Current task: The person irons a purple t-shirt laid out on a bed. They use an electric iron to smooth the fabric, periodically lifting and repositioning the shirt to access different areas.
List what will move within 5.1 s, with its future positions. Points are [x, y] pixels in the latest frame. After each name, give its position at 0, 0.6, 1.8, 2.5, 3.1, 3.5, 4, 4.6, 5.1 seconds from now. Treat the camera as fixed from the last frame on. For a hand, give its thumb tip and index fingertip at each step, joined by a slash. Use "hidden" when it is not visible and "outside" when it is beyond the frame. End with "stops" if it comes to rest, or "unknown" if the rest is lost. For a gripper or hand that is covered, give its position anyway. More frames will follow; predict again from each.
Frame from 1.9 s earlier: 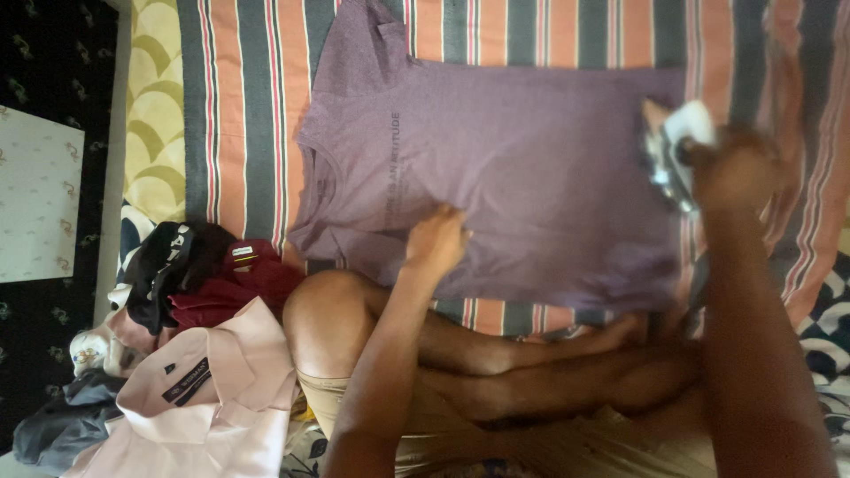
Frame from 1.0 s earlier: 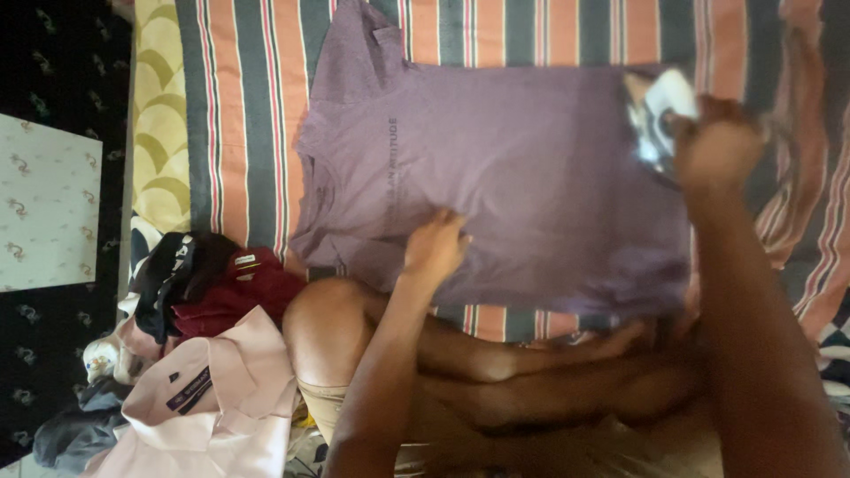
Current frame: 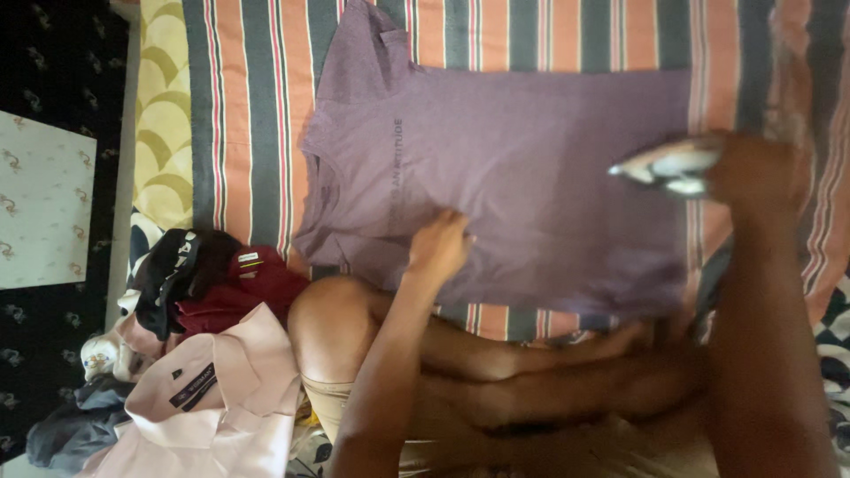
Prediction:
white electric iron: [671, 169] [625, 213] [558, 141] [596, 131] [631, 158] [660, 181] [662, 203] [599, 209] [561, 204]
right hand: [704, 166]/[716, 154] [642, 214]/[633, 196] [569, 134]/[585, 116] [596, 118]/[626, 134] [637, 150]/[657, 143] [652, 179]/[685, 165] [678, 205]/[690, 180] [621, 210]/[609, 199] [578, 210]/[583, 182]

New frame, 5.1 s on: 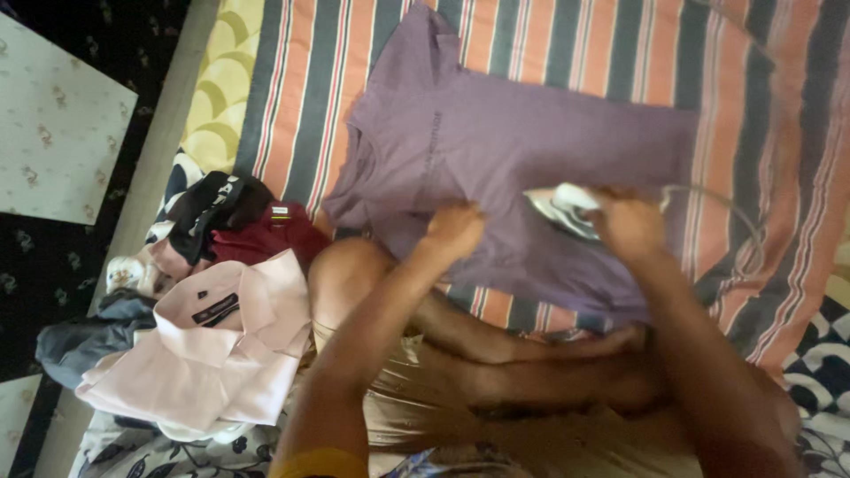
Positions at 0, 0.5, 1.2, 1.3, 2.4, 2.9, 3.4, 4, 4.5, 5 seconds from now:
white electric iron: [570, 211] [575, 206] [580, 181] [572, 183] [537, 187] [546, 138] [561, 118] [629, 142] [680, 151] [697, 180]
left hand: [474, 233]/[476, 224] [438, 167]/[426, 150] [413, 162]/[412, 159] [412, 162]/[412, 162] [410, 156]/[410, 157] [411, 156]/[411, 158] [409, 160]/[408, 159] stops
right hand: [585, 217]/[591, 195] [587, 211]/[594, 194] [588, 178]/[603, 162] [584, 183]/[594, 169] [550, 190]/[549, 170] [550, 131]/[566, 109] [566, 106]/[583, 90] [636, 122]/[657, 118] [692, 140]/[714, 140] [700, 174]/[735, 181]

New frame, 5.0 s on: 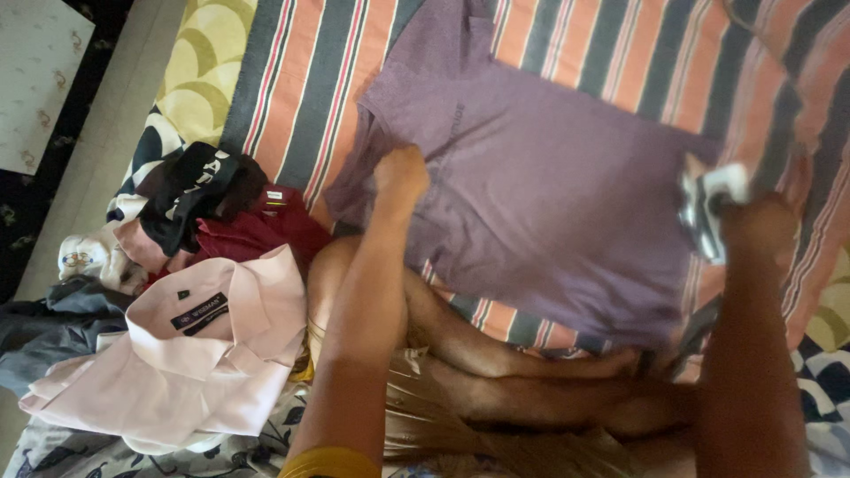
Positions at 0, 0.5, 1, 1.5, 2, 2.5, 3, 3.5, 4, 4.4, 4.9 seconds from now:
white electric iron: [712, 207] [698, 237] [657, 246] [570, 227] [516, 200] [512, 165] [491, 134] [501, 109] [530, 93] [548, 120] [540, 178]
purple t-shirt: [514, 189] [515, 195] [520, 197] [525, 191] [530, 193] [531, 178] [522, 175] [517, 173] [516, 171] [510, 172] [504, 167]
left hand: [413, 164]/[411, 162] [415, 166]/[412, 164] [413, 169]/[411, 168] [416, 159]/[411, 156] [395, 136]/[384, 135] [396, 111]/[387, 110] [402, 112]/[389, 126] [389, 112]/[383, 113] [394, 106]/[379, 99] [395, 97]/[371, 79] [391, 100]/[373, 92]
right hand: [716, 202]/[750, 213] [730, 241]/[729, 224] [676, 253]/[669, 241] [583, 237]/[585, 220] [524, 207]/[528, 185] [521, 160]/[526, 141] [505, 135]/[510, 114] [511, 101]/[522, 79] [540, 95]/[555, 74] [548, 107]/[562, 91] [546, 177]/[549, 156]

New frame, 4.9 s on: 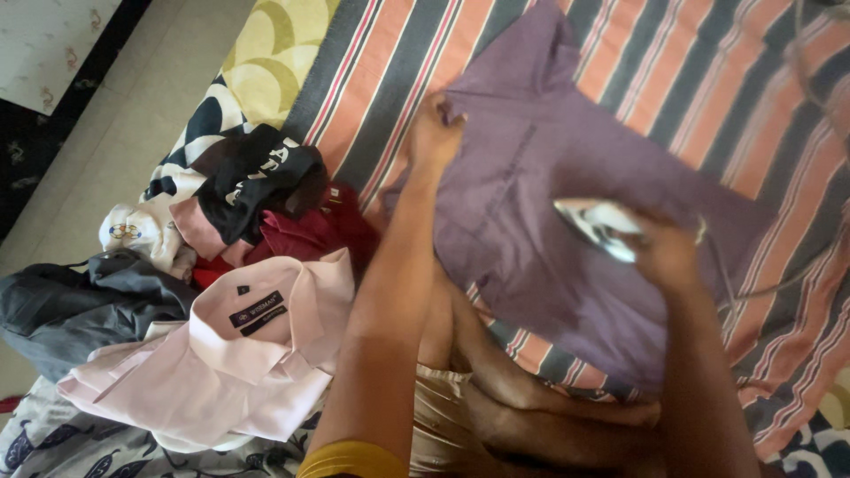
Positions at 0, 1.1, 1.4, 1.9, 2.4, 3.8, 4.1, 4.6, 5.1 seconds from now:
white electric iron: [606, 228] [538, 237] [514, 210] [512, 168] [541, 158] [664, 244] [654, 283] [644, 292] [635, 295]
purple t-shirt: [571, 211] [586, 228] [586, 230] [588, 230] [590, 232] [583, 235] [599, 246] [579, 236] [571, 245]
left hand: [466, 118]/[446, 104] [444, 195]/[424, 171] [446, 196]/[426, 172] [444, 199]/[426, 177] [443, 199]/[427, 181] [442, 187]/[424, 174] [491, 118]/[474, 115] [564, 65]/[556, 65] [569, 76]/[572, 70]
right hand: [614, 230]/[619, 207] [553, 242]/[555, 219] [533, 212]/[533, 187] [528, 170]/[532, 144] [558, 158]/[566, 133] [669, 246]/[682, 250] [667, 294]/[683, 278] [673, 307]/[663, 279] [656, 310]/[651, 283]

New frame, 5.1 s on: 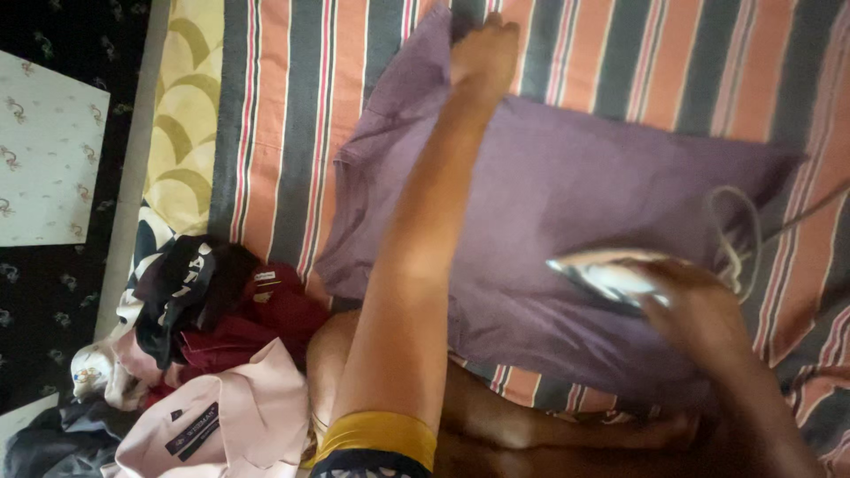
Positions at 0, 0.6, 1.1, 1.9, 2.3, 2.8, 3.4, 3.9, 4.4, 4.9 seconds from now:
white electric iron: [615, 279] [608, 269] [596, 254] [583, 251] [511, 199] [489, 122] [460, 92] [486, 20] [517, 58] [563, 152]
purple t-shirt: [534, 235] [534, 232] [538, 234] [543, 236] [545, 237] [547, 239] [551, 235] [549, 226] [551, 236] [542, 239]
left hand: [500, 45]/[505, 36] [452, 19]/[440, 4] unknown
right hand: [640, 294]/[632, 263] [633, 285]/[630, 258] [618, 271]/[614, 244] [604, 262]/[603, 237] [526, 208]/[530, 178] [500, 124]/[509, 95] [478, 92]/[479, 61] [507, 18]/outside [527, 58]/[545, 25] [564, 141]/[592, 123]

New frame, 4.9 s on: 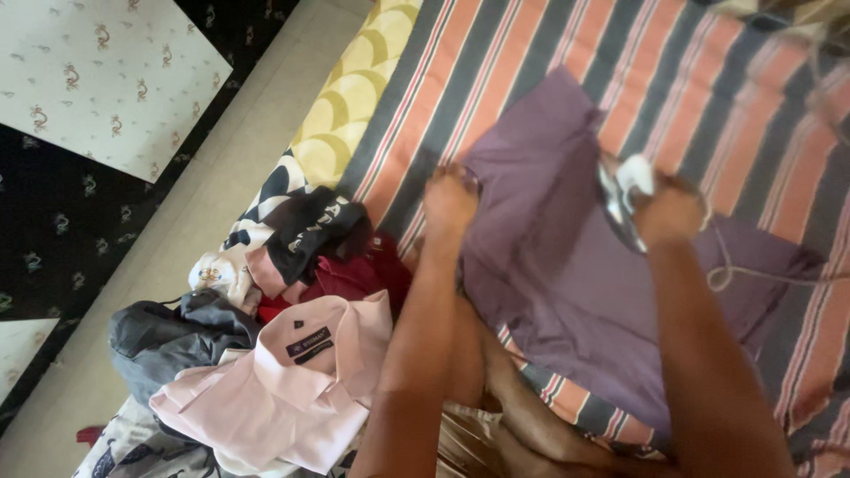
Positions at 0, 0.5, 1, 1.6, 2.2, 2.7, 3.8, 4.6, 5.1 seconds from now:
white electric iron: [627, 197] [618, 231] [567, 164] [532, 154] [504, 132] [537, 105] [571, 140] [662, 260] [736, 348]
purple t-shirt: [611, 263] [599, 261] [598, 256] [604, 252] [612, 261] [610, 259] [605, 257] [614, 268] [632, 289]
left hand: [473, 178]/[458, 168] [479, 171]/[460, 165] [478, 149]/[468, 160] [466, 155]/[463, 163] [469, 156]/[466, 162] [467, 155]/[464, 163] [462, 155]/[461, 163] [479, 164]/[474, 163] [565, 261]/[555, 254]
right hand: [632, 187]/[658, 177] [630, 230]/[640, 207] [582, 164]/[595, 146] [548, 156]/[551, 130] [522, 135]/[528, 115] [548, 107]/[562, 87] [579, 141]/[599, 114] [692, 272]/[690, 246] [745, 373]/[738, 336]

